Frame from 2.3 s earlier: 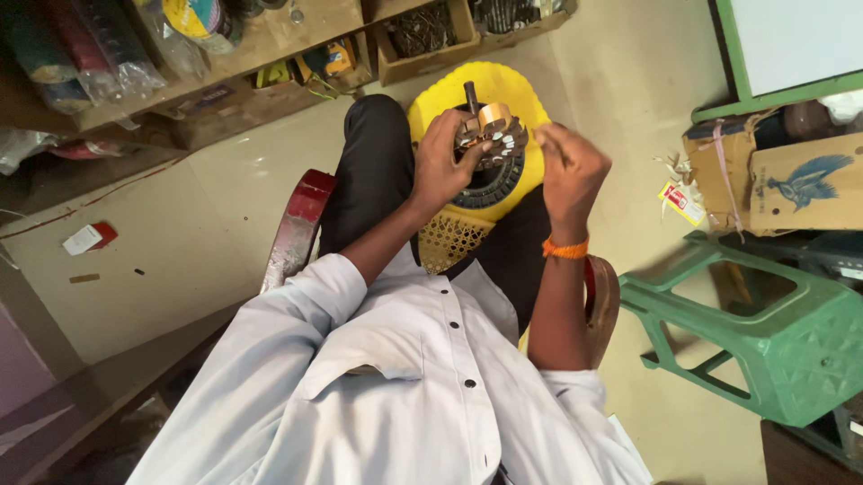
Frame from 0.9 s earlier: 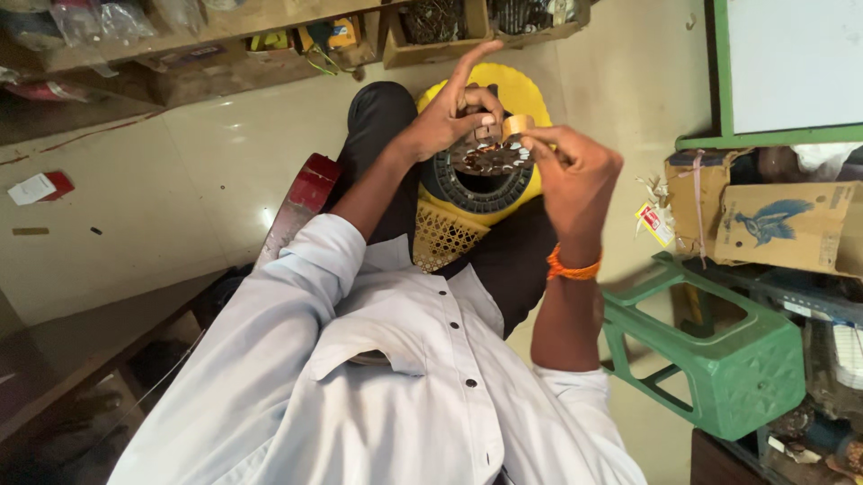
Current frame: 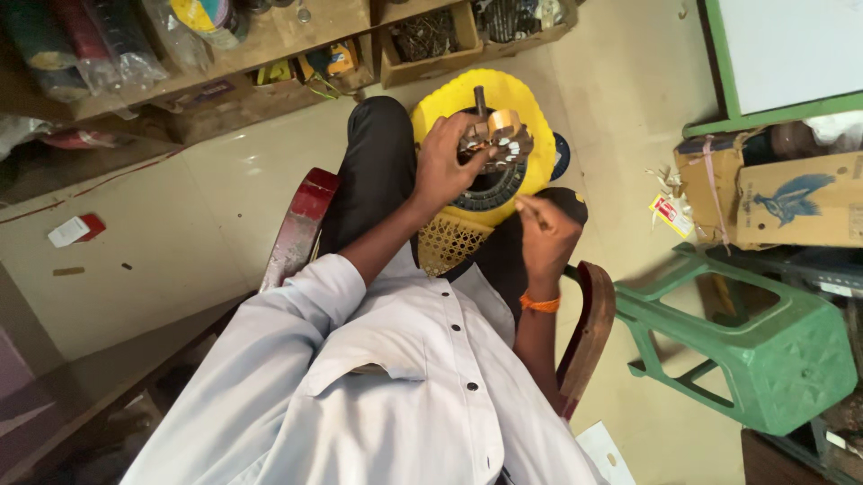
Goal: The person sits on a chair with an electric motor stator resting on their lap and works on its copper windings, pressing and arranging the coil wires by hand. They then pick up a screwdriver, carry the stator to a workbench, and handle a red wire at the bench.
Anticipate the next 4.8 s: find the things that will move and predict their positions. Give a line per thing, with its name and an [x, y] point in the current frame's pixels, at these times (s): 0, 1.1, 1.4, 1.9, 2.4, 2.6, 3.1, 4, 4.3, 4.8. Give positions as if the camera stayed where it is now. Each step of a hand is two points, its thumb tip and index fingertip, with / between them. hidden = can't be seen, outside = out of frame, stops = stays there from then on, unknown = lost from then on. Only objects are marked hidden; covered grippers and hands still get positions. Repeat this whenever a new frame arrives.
left hand: [496, 150]/[484, 120] [498, 154]/[486, 129] [469, 93]/[458, 77] [494, 106]/[479, 49] [494, 123]/[502, 72] [487, 106]/[496, 77] [500, 150]/[488, 121] [497, 136]/[472, 90] [491, 112]/[479, 54] [492, 126]/[507, 85]
right hand: [521, 203]/[523, 195] [515, 77]/[516, 72] [498, 88]/[499, 83] [516, 65]/[518, 59] [522, 170]/[525, 163] [488, 202]/[488, 196] [535, 187]/[537, 186] [499, 86]/[500, 83] [504, 74]/[509, 69] [523, 177]/[524, 173]

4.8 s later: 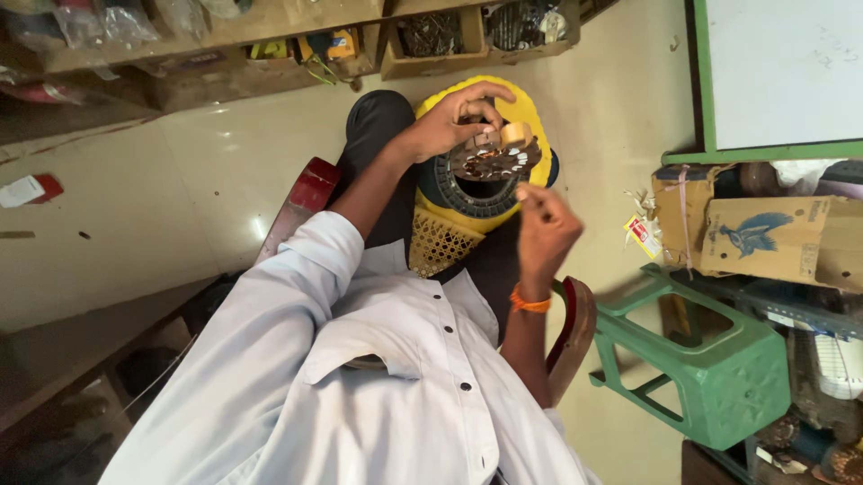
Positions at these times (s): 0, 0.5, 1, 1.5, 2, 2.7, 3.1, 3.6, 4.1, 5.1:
left hand: [495, 135]/[514, 96] [501, 176]/[494, 119] [496, 156]/[485, 135] [502, 165]/[491, 140] [498, 123]/[485, 65] [496, 121]/[512, 91] [506, 173]/[494, 122] [500, 155]/[488, 135] [503, 161]/[494, 138] [498, 133]/[509, 73]
right hand: [521, 189]/[523, 185] [500, 220]/[500, 215] [559, 117]/[561, 110] [535, 87]/[536, 82] [524, 82]/[526, 77] [487, 208]/[489, 202] [528, 213]/[530, 209] [551, 117]/[550, 112] [539, 103]/[540, 98] [520, 176]/[522, 169]

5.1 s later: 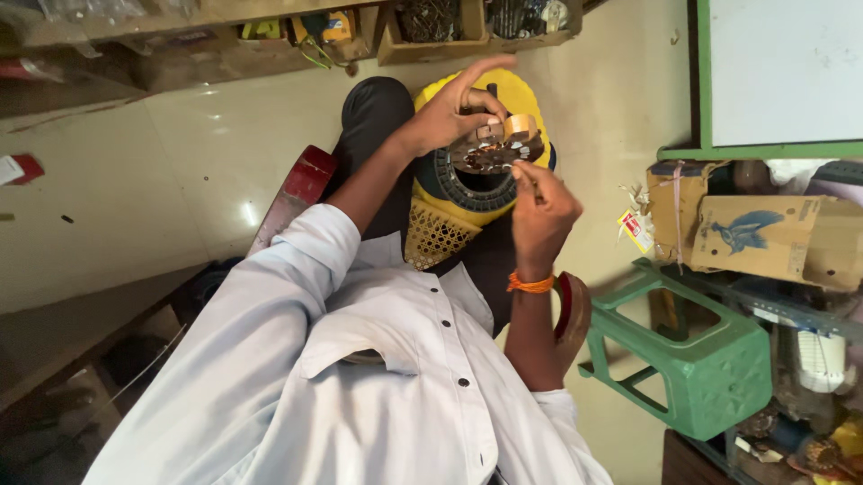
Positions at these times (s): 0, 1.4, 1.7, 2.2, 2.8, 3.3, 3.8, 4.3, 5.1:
left hand: [498, 124]/[511, 62] [501, 152]/[489, 130] [501, 155]/[493, 131] [501, 154]/[489, 129] [504, 157]/[494, 129] [508, 102]/[500, 53] [495, 94]/[496, 27] [485, 117]/[500, 93] [489, 135]/[496, 122]
right hand: [519, 169]/[522, 162] [543, 109]/[544, 102] [530, 95]/[529, 92] [512, 78]/[516, 72] [522, 39]/[521, 40] [529, 27]/[530, 24] [525, 167]/[528, 160] [527, 171]/[526, 167] [498, 169]/[496, 163]

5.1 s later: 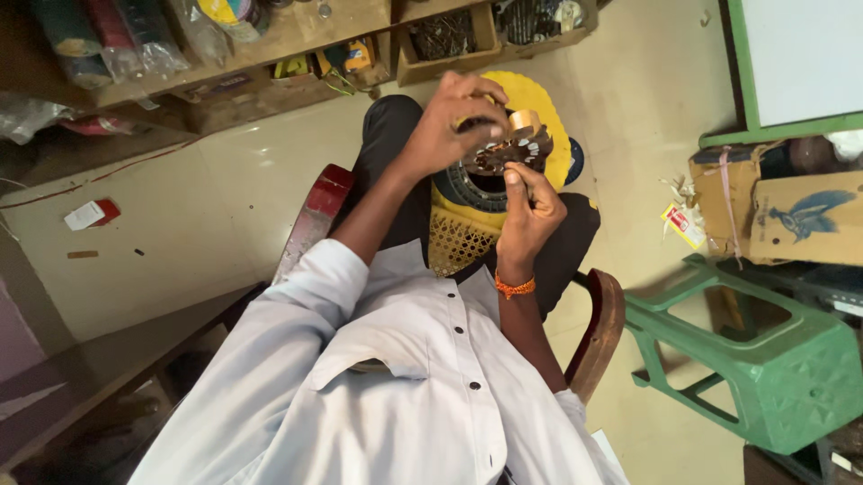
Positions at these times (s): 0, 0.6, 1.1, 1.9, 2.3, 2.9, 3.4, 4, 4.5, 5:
green-handled screwdriver: hidden hidden hidden hidden outside outside [677, 219] [574, 135] [544, 135] [571, 123]
left hand: [500, 138]/[505, 124] [495, 129]/[506, 120] [502, 164]/[493, 119] [512, 163]/[506, 143] [527, 169]/[521, 145] [528, 147]/[524, 123] [507, 168]/[502, 147] [510, 160]/[508, 134] [518, 156]/[514, 132] [519, 154]/[513, 131]
right hand: [512, 171]/[510, 165] [513, 220]/[513, 214] [488, 239]/[489, 233] outside outside outside [678, 217]/[768, 213] [565, 133]/[608, 103] [527, 134]/[550, 105] [556, 122]/[575, 99]

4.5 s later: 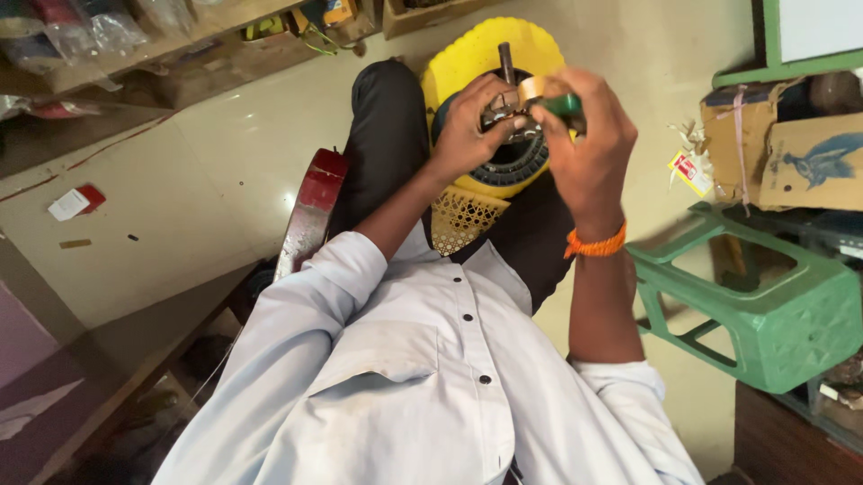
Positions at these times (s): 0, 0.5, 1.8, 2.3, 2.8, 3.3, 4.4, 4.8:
motor stator with shaft and copper windings: [516, 110] [521, 110] [517, 162] [517, 160] [522, 158] [531, 163] [533, 156] [532, 151]
green-handled screwdriver: [553, 106] [582, 89] [571, 219] [565, 207] [582, 210] [557, 191] [544, 193] [566, 158]
left hand: [521, 122]/[516, 95] [522, 120]/[516, 94] [499, 191]/[514, 172] [492, 189]/[513, 170] [510, 181]/[526, 144] [521, 186]/[526, 136] [531, 182]/[525, 129] [520, 173]/[523, 152]
right hand: [534, 105]/[559, 72] [566, 89]/[587, 60] [557, 218]/[584, 210] [551, 208]/[576, 199] [568, 208]/[598, 206] [539, 186]/[567, 180] [529, 186]/[549, 180] [552, 158]/[572, 145]

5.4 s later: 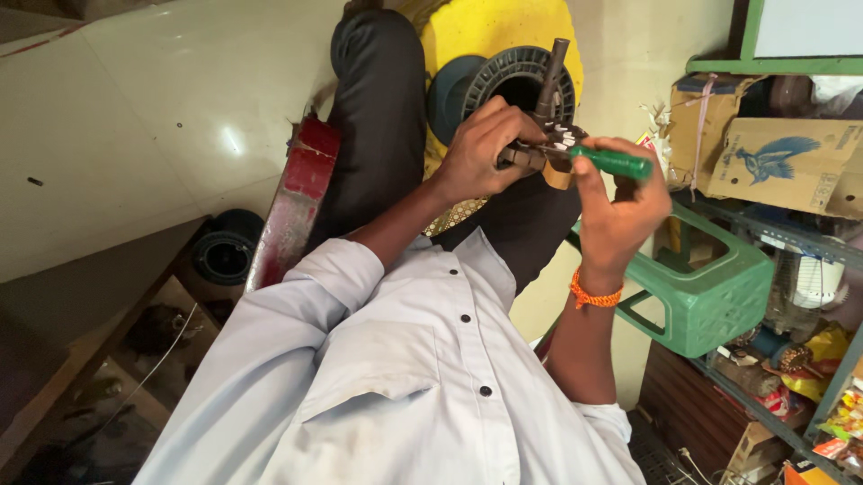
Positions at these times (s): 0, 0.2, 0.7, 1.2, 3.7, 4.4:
motor stator with shaft and copper windings: [542, 145] [544, 137] [528, 90] [528, 87] [535, 80] [535, 80]
green-handled screwdriver: [593, 158] [703, 155] outside hidden hidden hidden
black smartphone: hidden hidden hidden hidden outside [349, 198]
left hand: [534, 163]/[536, 137] [531, 154]/[542, 116] [515, 108]/[525, 58] [510, 95]/[515, 54] outside [379, 207]/[270, 78]
right hand: [582, 156]/[603, 148] [693, 152]/[731, 137] outside [651, 74]/[651, 68] [510, 134]/[508, 122] [422, 171]/[403, 144]

